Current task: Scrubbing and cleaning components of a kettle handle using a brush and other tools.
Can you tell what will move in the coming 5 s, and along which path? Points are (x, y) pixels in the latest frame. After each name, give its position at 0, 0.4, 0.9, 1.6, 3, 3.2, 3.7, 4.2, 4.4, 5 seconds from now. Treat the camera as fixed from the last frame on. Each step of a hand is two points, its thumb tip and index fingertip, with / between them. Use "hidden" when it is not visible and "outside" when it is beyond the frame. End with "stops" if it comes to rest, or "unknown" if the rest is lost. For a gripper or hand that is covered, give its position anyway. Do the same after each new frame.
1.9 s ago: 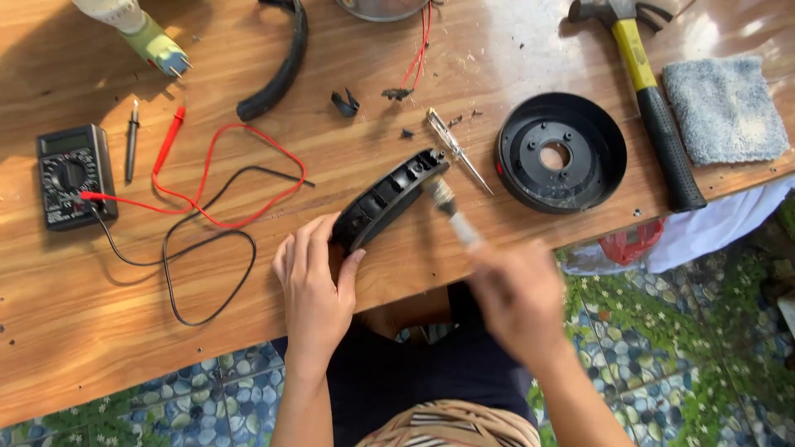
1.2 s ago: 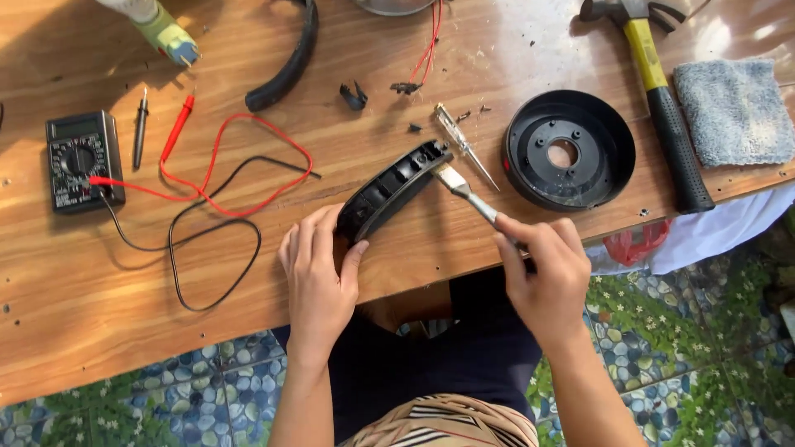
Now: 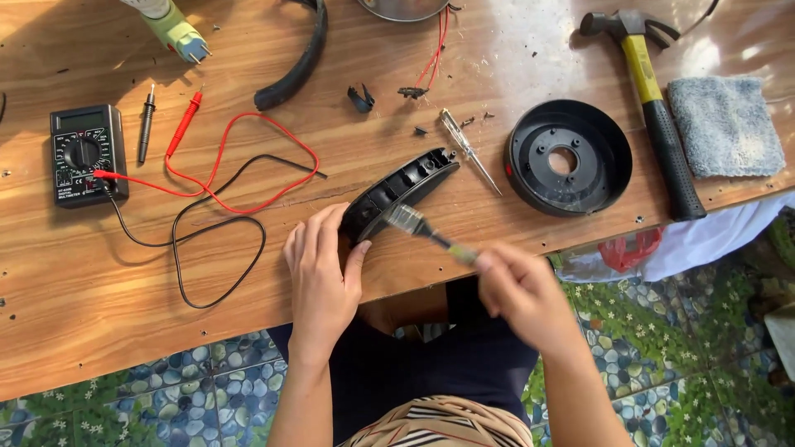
small gray-handled paintbrush: (445, 243) (449, 236) (427, 256) (478, 229) (426, 264) (416, 279) (418, 276) (419, 282) (437, 266) (426, 249)
right hand: (484, 253)/(469, 273) (480, 263)/(454, 264) (467, 274)/(444, 271) (480, 269)/(479, 253) (459, 281)/(456, 279) (445, 296)/(445, 292) (453, 294)/(449, 288) (457, 304)/(452, 295) (460, 301)/(457, 286) (455, 271)/(452, 255)

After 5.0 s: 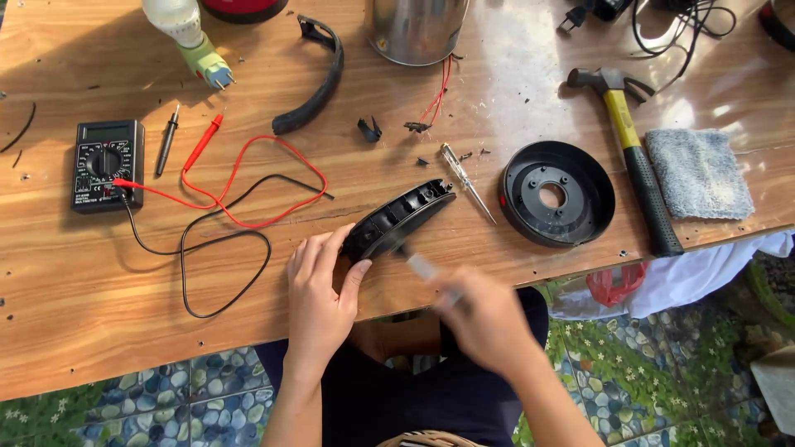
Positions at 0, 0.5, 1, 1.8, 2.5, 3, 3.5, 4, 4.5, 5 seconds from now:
small gray-handled paintbrush: (422, 267) (435, 262) (426, 267) (430, 279) (431, 280) (421, 264) (432, 251) (437, 238) (472, 226) (486, 218)
right hand: (449, 289)/(446, 274) (460, 283)/(454, 272) (459, 283)/(445, 266) (463, 278)/(438, 277) (465, 265)/(438, 264) (456, 249)/(428, 252) (464, 242)/(435, 245) (456, 232)/(428, 230) (487, 232)/(454, 235) (495, 218)/(460, 224)

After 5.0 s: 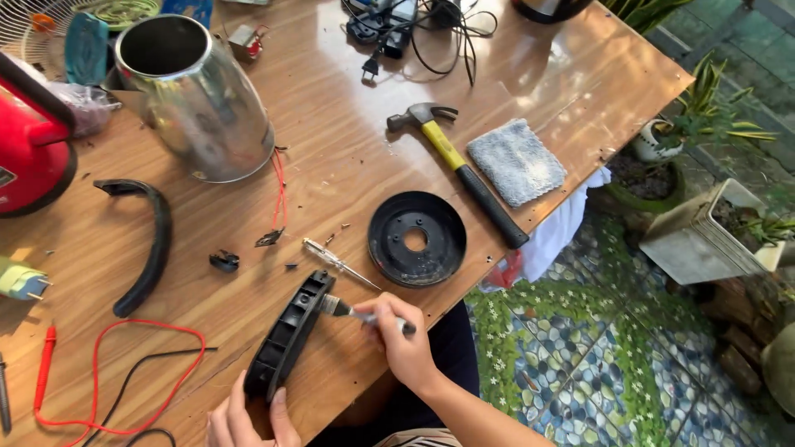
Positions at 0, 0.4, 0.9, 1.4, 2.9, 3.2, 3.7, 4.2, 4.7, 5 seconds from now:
small gray-handled paintbrush: (364, 315) (340, 354) (345, 356) (355, 336) (361, 332) (353, 337) (346, 354) (352, 351) (347, 355) (345, 351)
right hand: (369, 317)/(346, 329) (340, 350)/(339, 346) (352, 354)/(343, 350) (357, 342)/(352, 340) (354, 347)/(349, 337) (349, 357)/(348, 345) (349, 360)/(344, 357) (356, 348)/(353, 344) (355, 354)/(347, 353) (350, 345)/(343, 339)

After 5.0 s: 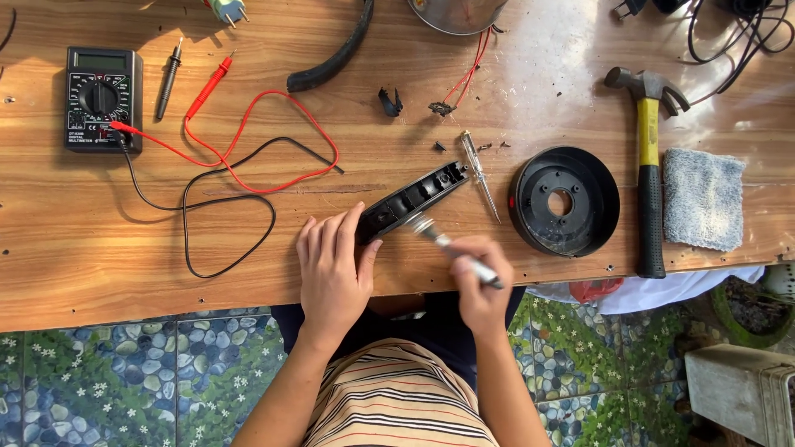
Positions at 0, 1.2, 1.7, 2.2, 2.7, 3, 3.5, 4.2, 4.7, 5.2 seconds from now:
small gray-handled paintbrush: (455, 251) (456, 256) (463, 248) (488, 241) (477, 243) (481, 239) (484, 238) (460, 252) stops
left hand: (381, 239)/(361, 203) (381, 239)/(363, 203) (382, 239)/(363, 202) (383, 243)/(367, 208) (366, 267)/(337, 241) (424, 305)/(432, 315) (401, 289)/(398, 304) (423, 278)/(430, 293) (420, 372)/(433, 353) (387, 250)/(366, 213)
right hand: (466, 249)/(458, 240) (463, 262)/(450, 253) (467, 255)/(455, 247) (484, 255)/(474, 245) (473, 251)/(465, 238) (476, 253)/(465, 240) (483, 254)/(471, 241) (470, 257)/(460, 247) stops

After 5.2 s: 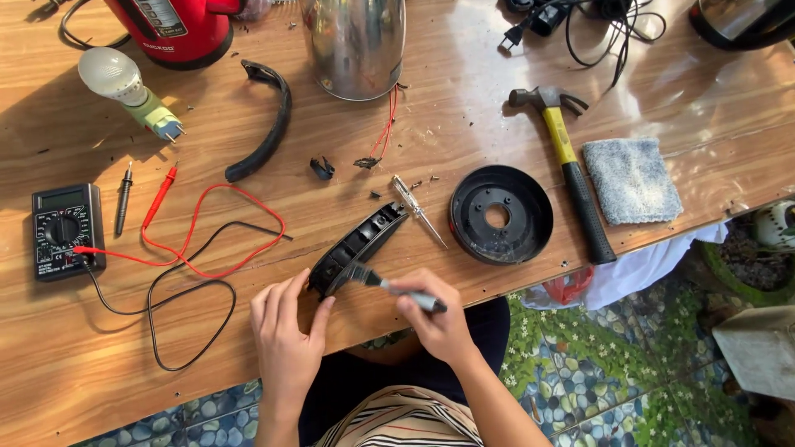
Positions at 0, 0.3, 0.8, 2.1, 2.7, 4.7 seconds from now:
small gray-handled paintbrush: (393, 287) (407, 281) (384, 294) (402, 281) (424, 279) (456, 324)
right hand: (407, 290)/(395, 280) (409, 286)/(401, 276) (399, 297)/(384, 281) (414, 285)/(398, 273) (411, 294)/(395, 273) (488, 344)/(473, 344)

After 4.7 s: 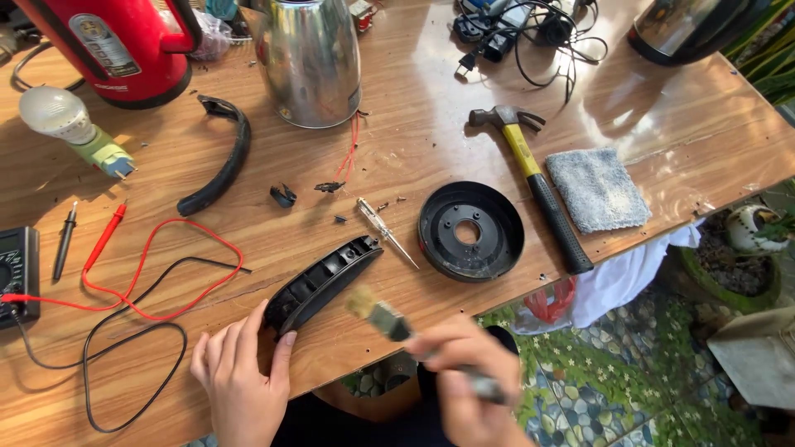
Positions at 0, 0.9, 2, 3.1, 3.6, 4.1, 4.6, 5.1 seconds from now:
small gray-handled paintbrush: (422, 345) (358, 317) (350, 343) (373, 319) (380, 329) (344, 358) (328, 367) (347, 350)
right hand: (457, 365)/(443, 366) (343, 339)/(334, 342) (359, 349)/(350, 331) (355, 344)/(345, 333) (371, 355)/(367, 354) (352, 378)/(353, 372) (345, 389)/(344, 377) (352, 374)/(352, 355)

